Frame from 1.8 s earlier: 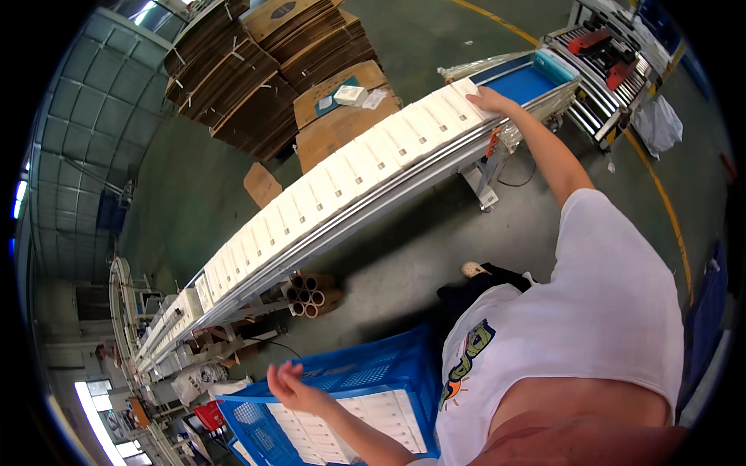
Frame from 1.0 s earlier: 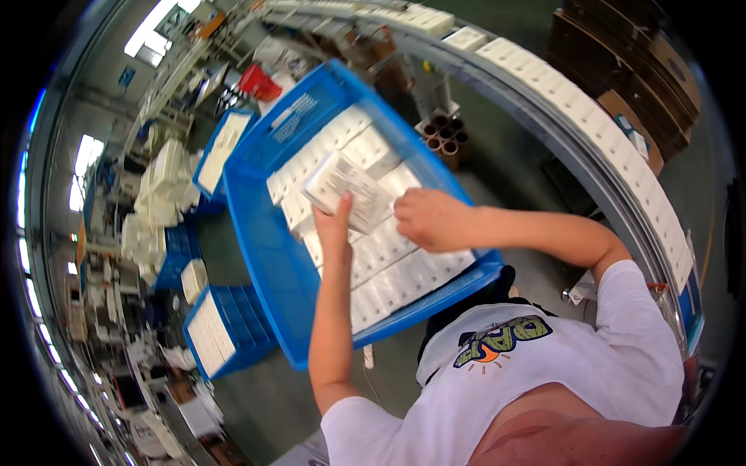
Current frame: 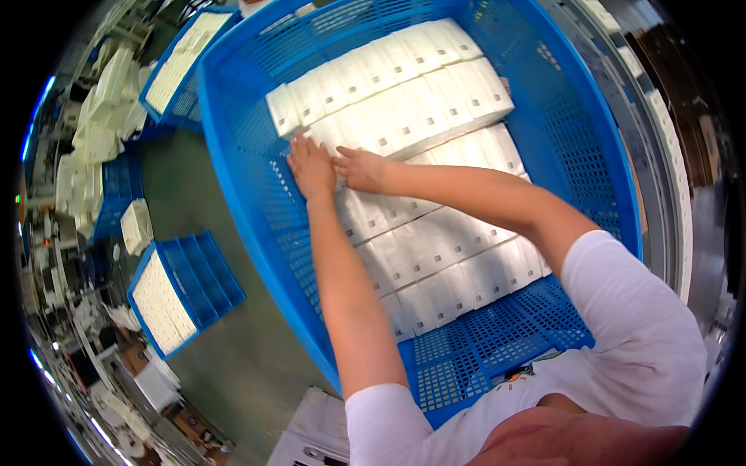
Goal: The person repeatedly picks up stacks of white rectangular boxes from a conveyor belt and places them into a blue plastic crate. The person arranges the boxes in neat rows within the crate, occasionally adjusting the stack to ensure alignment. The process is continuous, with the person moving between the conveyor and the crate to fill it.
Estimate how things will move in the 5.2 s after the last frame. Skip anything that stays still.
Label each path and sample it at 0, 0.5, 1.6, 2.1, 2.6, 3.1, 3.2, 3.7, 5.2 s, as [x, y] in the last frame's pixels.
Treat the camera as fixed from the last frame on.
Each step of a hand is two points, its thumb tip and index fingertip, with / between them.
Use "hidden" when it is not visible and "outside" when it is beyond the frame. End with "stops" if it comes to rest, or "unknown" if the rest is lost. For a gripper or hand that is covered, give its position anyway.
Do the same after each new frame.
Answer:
single white tissue pack: [319, 144] [304, 154] stops
row of white tissue packs: [677, 255] [677, 255] [672, 282] [672, 290] [695, 311] hidden hidden [437, 162] [568, 204]
left hand: [323, 147]/[310, 136] [500, 84]/[498, 65] [686, 234]/[688, 220] [681, 247]/[675, 231] [706, 276]/[706, 256] unknown
right hand: [357, 180]/[355, 178] [653, 233]/[657, 235] [676, 323]/[671, 322] [675, 334]/[671, 336] [690, 354]/[688, 353] unknown

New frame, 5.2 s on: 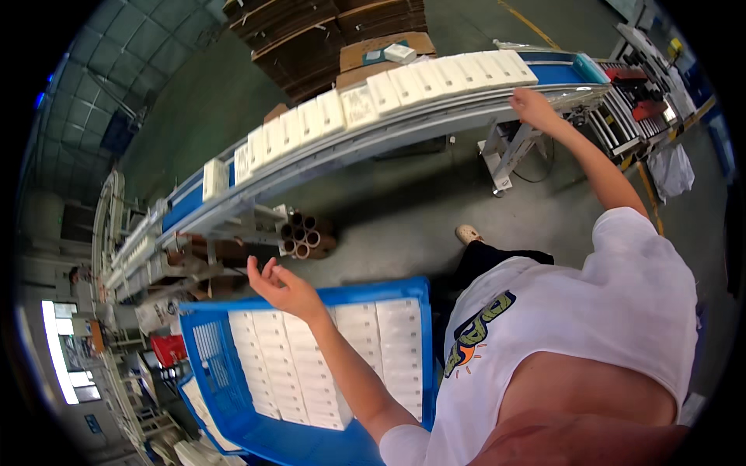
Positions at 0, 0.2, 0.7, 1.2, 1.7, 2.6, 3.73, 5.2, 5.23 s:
row of white tissue packs: [443, 79] [443, 79] [450, 92] [458, 88] [455, 83] [288, 89] [310, 392] [297, 406] [297, 406]
short row of white tissue packs: [294, 129] [294, 129] [294, 129] [294, 129] [294, 129] [294, 129] [294, 129] [422, 102] [424, 101]
left hand: [280, 268]/[259, 254] [354, 142]/[342, 129] [370, 124]/[348, 113] [374, 117]/[363, 98] [389, 99]/[363, 99] [191, 158]/[166, 155] [328, 430]/[323, 432] [374, 119]/[359, 113] [380, 117]/[365, 109]
right hand: [513, 102]/[519, 103] [542, 74]/[549, 73] [525, 66]/[529, 72] [531, 67]/[534, 75] [528, 68]/[537, 66] outside [301, 347]/[301, 330] [478, 82]/[480, 84] [479, 81]/[481, 84]

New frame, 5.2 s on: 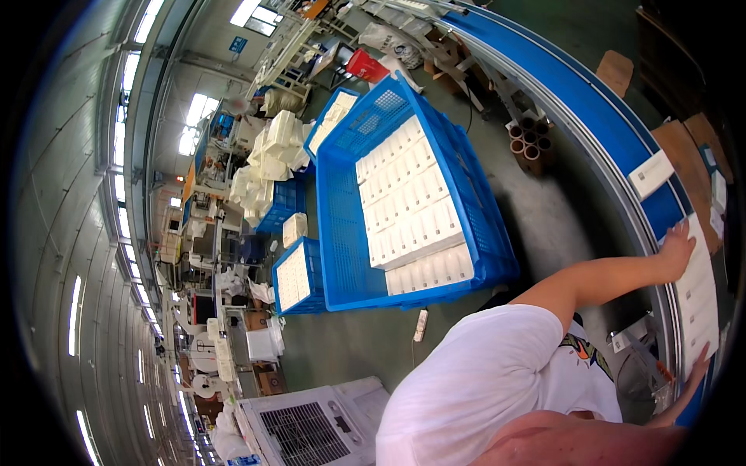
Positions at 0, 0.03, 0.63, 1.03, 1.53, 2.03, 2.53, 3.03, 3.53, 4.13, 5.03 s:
short row of white tissue packs: [696, 297] [697, 300] [681, 250] [687, 261] [617, 148] [387, 223] [412, 269] [428, 272] [448, 273] [449, 273] hidden
left hand: [682, 256]/[686, 235] [683, 264]/[689, 242] [649, 163]/[640, 164] [672, 193]/[659, 173] [539, 119]/[495, 69] [351, 233]/[349, 222] [388, 271]/[393, 272] [403, 275]/[407, 277] [422, 284]/[416, 281] [385, 262]/[387, 265] [347, 398]/[349, 396]
right hand: [708, 346]/[707, 344] [708, 347]/[708, 346] [704, 318]/[704, 318] [701, 326]/[706, 325] [705, 215]/[720, 208] [423, 202]/[450, 172] [447, 249]/[459, 237] [458, 257]/[477, 252] [498, 271]/[502, 267] [485, 273]/[489, 267] [316, 347]/[318, 346]

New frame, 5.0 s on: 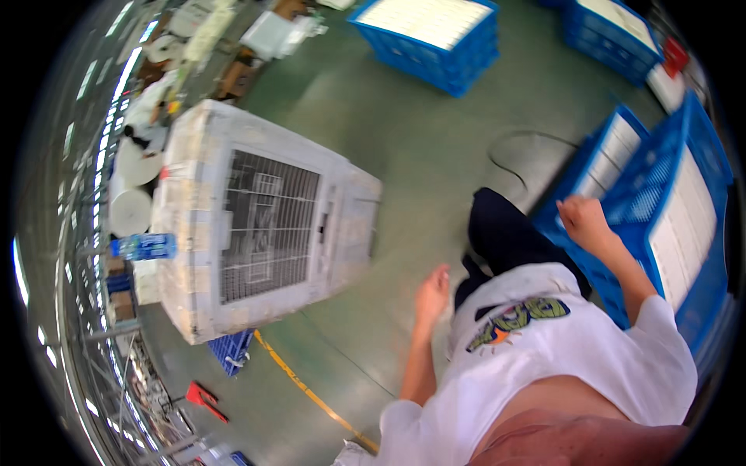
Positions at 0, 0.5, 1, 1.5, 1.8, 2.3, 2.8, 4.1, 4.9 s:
left hand: [446, 274]/[445, 268] [392, 171]/[392, 170] [343, 72]/[346, 72] [271, 43]/[274, 42] [252, 79]/[254, 79] [216, 137]/[218, 138] [182, 127]/[183, 126] [168, 132]/[170, 131] [181, 120]/[184, 119]
right hand: [562, 210]/[570, 217] [415, 90]/[419, 89] [367, 44]/[370, 45] [410, 42]/[415, 45] [339, 28]/[340, 29] [224, 84]/[224, 85] [241, 83]/[243, 83] [195, 139]/[199, 138] [213, 142]/[219, 138]

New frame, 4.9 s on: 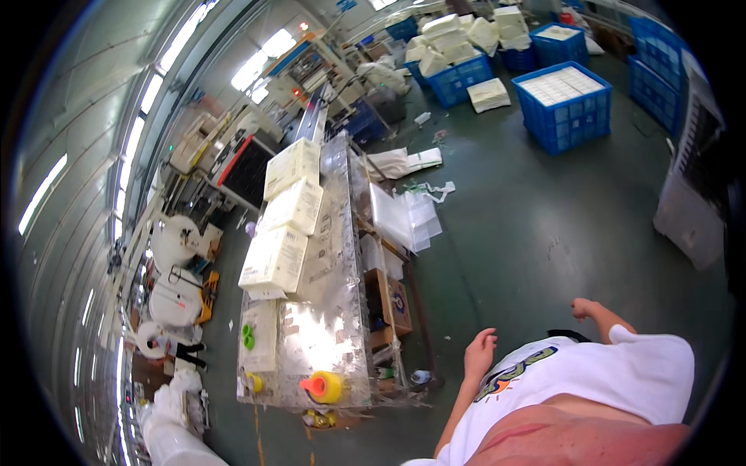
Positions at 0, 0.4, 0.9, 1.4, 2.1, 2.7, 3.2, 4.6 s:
left hand: [490, 336]/[493, 330] [539, 290]/[541, 284] [556, 210]/[557, 208] [680, 203]/[681, 207] unknown
right hand: [581, 314]/[574, 308] [613, 314]/[609, 308] [642, 295]/[639, 293] [673, 317]/[675, 317] unknown

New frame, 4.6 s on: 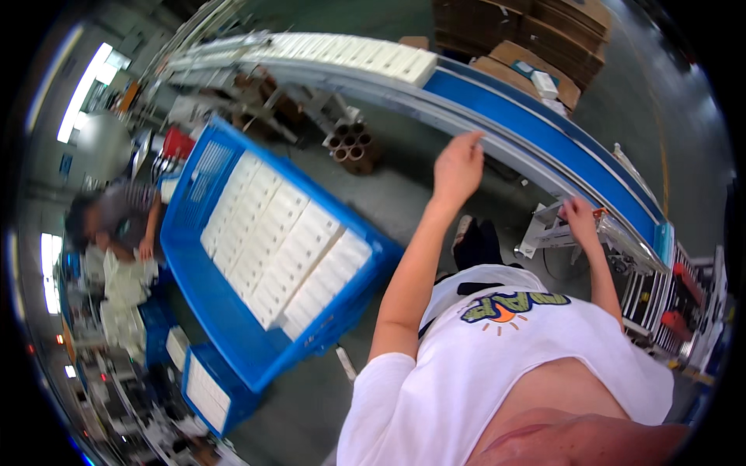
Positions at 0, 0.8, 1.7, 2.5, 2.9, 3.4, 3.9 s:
row of white tissue packs: [356, 56] [385, 70] [528, 117] [506, 72] [286, 177] [258, 283] [202, 210]
left hand: [478, 145]/[479, 134] [320, 51]/[314, 50] [457, 83]/[446, 94] [427, 51]/[406, 54] [192, 261]/[194, 252] [227, 329]/[233, 321] [179, 265]/[180, 263]
right hand: [565, 201]/[569, 211] [481, 98]/[493, 108] [591, 176]/[603, 182] [613, 126]/[619, 122] [390, 84]/[414, 58] [285, 225]/[295, 196] [215, 160]/[222, 136]

